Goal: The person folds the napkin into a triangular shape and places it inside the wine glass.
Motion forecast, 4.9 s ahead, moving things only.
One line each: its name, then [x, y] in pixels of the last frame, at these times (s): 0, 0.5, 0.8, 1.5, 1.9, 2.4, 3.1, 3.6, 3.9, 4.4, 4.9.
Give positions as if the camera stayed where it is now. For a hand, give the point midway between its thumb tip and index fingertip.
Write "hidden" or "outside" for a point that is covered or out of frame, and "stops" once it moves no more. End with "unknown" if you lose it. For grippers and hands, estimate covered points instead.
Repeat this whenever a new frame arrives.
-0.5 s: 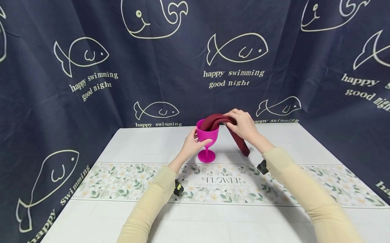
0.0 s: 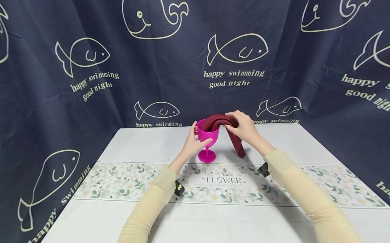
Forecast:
dark red cloth napkin: [221, 121] [222, 121] [223, 121] [225, 121] [226, 122] [226, 121] [222, 120] [222, 118] [223, 115] [216, 118] [206, 119]
left hand: [207, 130] [206, 121] [207, 117] [221, 112] [227, 115] [224, 113] [218, 112] [217, 109] [214, 103] [203, 100] [196, 105]
right hand: [230, 121] [233, 125] [235, 129] [235, 130] [235, 130] [236, 131] [235, 131] [235, 131] [236, 131] [232, 130] [231, 128]

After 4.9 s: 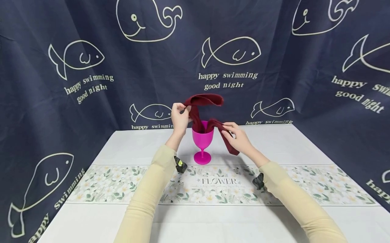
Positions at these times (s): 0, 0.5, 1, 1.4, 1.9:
left hand: [191, 107] [188, 106] [186, 106] [184, 108] [178, 112]

